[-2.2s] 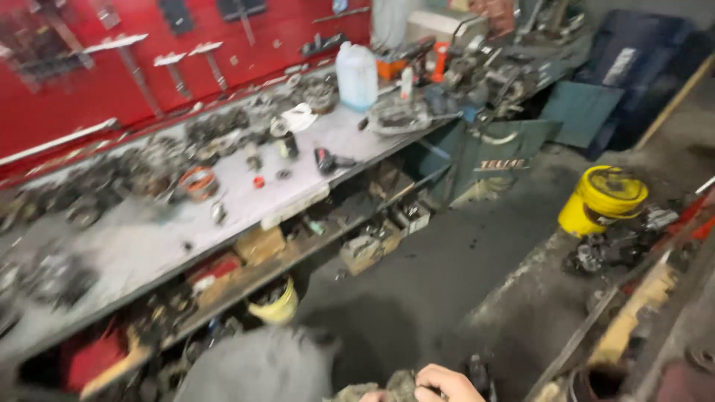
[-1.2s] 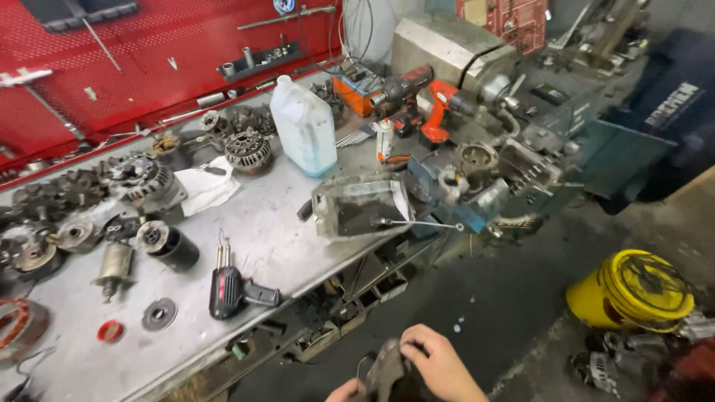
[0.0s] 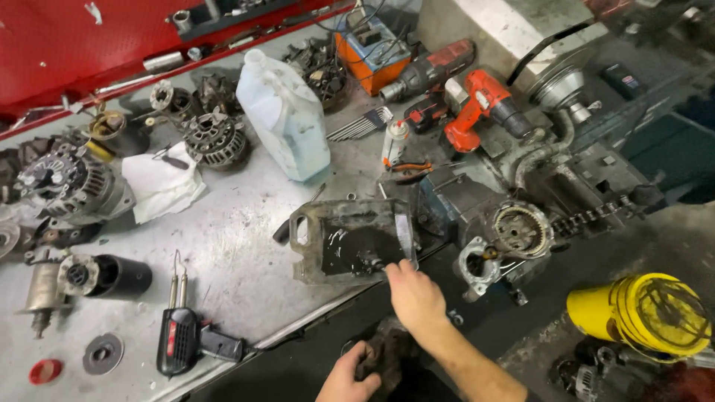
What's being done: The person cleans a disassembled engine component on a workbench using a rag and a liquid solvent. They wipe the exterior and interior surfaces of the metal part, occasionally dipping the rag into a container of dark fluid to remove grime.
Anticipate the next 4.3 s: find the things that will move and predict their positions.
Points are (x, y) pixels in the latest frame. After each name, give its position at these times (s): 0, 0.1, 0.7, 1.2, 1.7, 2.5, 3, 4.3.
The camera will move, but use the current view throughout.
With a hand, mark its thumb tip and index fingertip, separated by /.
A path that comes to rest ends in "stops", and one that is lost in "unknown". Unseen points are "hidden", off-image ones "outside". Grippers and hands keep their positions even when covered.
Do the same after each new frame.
dirty dark rag: (385, 357) (385, 358) (365, 374) (372, 377) (376, 378) (376, 372) (390, 376) (385, 368)
wire-handled cleaning brush: (413, 290) (414, 285) (421, 283) (435, 290) (605, 275) (628, 309) (632, 331) (596, 367)
left hand: (376, 378)/(372, 363) (375, 381)/(372, 365) (374, 389)/(370, 368) (368, 393)/(372, 363) (367, 393)/(369, 373) (366, 388)/(363, 373) (384, 391)/(384, 376) (378, 380)/(373, 368)
right hand: (397, 280)/(394, 278) (398, 278)/(396, 275) (399, 267)/(399, 270) (412, 269)/(412, 263) (524, 242)/(528, 227) (542, 285)/(527, 263) (533, 306)/(515, 288) (522, 333)/(499, 299)

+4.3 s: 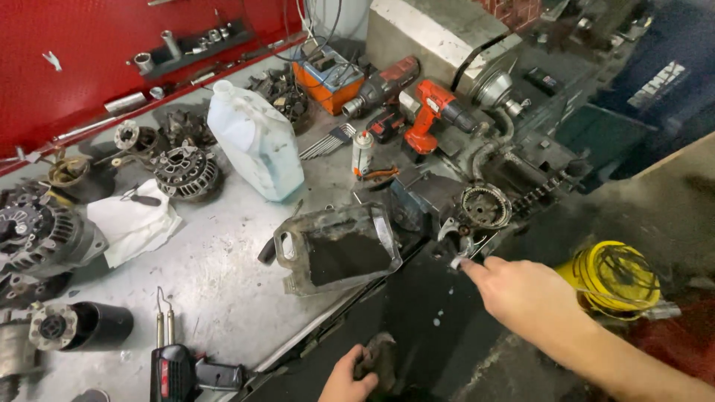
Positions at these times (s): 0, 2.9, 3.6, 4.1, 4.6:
dirty dark rag: (379, 362) hidden hidden (358, 396) (362, 389)
wire-handled cleaning brush: (547, 290) (557, 381) (520, 337) (493, 352) (510, 362)
right hand: (489, 286)/(466, 263) (535, 353)/(529, 346) (492, 298)/(493, 285) (478, 312)/(481, 298) (478, 311)/(480, 301)

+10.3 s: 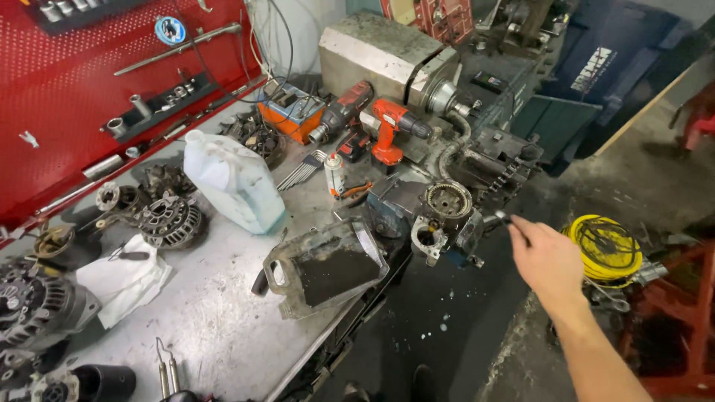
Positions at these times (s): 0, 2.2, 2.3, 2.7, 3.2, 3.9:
dirty dark rag: hidden hidden (435, 360) (454, 334) (455, 313) (459, 329)
wire-handled cleaning brush: (559, 260) (514, 190) (513, 192) (517, 187) (522, 193) (504, 177)
right hand: (502, 228)/(503, 218) (480, 196)/(469, 195) (478, 196)/(466, 194) (486, 185)/(474, 185) (487, 194)/(479, 191) (468, 189)/(456, 190)

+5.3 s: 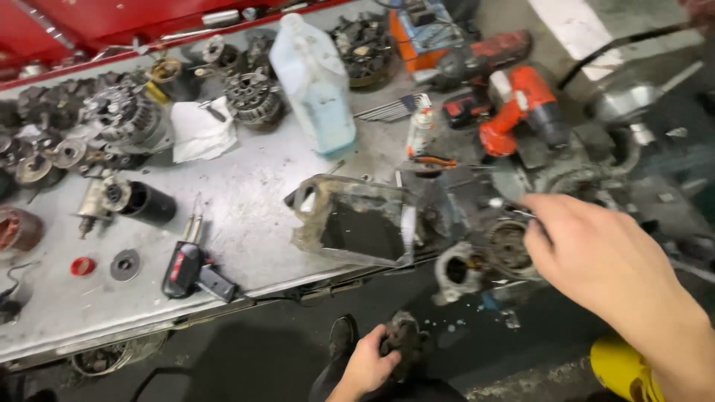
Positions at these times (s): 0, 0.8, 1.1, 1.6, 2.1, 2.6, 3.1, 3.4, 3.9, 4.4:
dirty dark rag: (402, 344) (253, 297) (238, 265) (220, 259) stops
wire-handled cleaning brush: (592, 246) (357, 185) (377, 213) (334, 247) (300, 255) (292, 269) (295, 269) (289, 269) (288, 274) (286, 278)
translucent plastic jug of blue solvent: (313, 87) (313, 87) (313, 87) (313, 87) (313, 87) (325, 65) (346, 271) (352, 321) (364, 326) (368, 314)
left hand: (397, 352)/(392, 336) (231, 275)/(226, 265) (204, 195)/(191, 186) (330, 282)/(332, 273) (292, 284)/(300, 281) (282, 299)/(290, 292) (288, 280)/(299, 280) (284, 278)/(290, 274) (282, 283)/(288, 280) (281, 284)/(287, 282)
right hand: (528, 219)/(526, 198) (333, 196)/(334, 194) (352, 202)/(349, 195) (332, 231)/(337, 226) (308, 113)/(365, 74) (316, 86)/(372, 40) (341, 276)/(405, 225) (344, 314)/(401, 261) (347, 311)/(380, 242) (349, 292)/(369, 223)

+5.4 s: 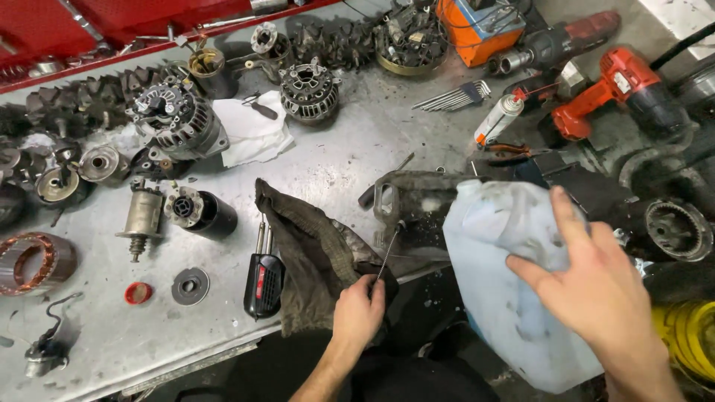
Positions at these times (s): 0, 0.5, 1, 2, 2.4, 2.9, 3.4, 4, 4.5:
wire-handled cleaning brush: (379, 279) (381, 285) (380, 287) (476, 248) (483, 242) (476, 240) (542, 246) outside outside
translucent plastic jug of blue solvent: (523, 279) (452, 63) (377, 88) (375, 102) stops
left hand: (381, 280)/(379, 279) (388, 287)/(383, 285) (380, 291)/(380, 288) (420, 313)/(423, 317) (374, 272)/(367, 273) (394, 302)/(387, 306) (375, 300)/(374, 305) (385, 320)/(385, 324) (385, 325)/(387, 328)
right hand: (512, 269)/(557, 193) (460, 99)/outside (389, 104)/(423, 48) (469, 240)/(471, 237) (476, 239)/(475, 239) (467, 241)/(466, 244) (516, 244)/(511, 228) outside/(678, 205) (697, 252)/(681, 241)

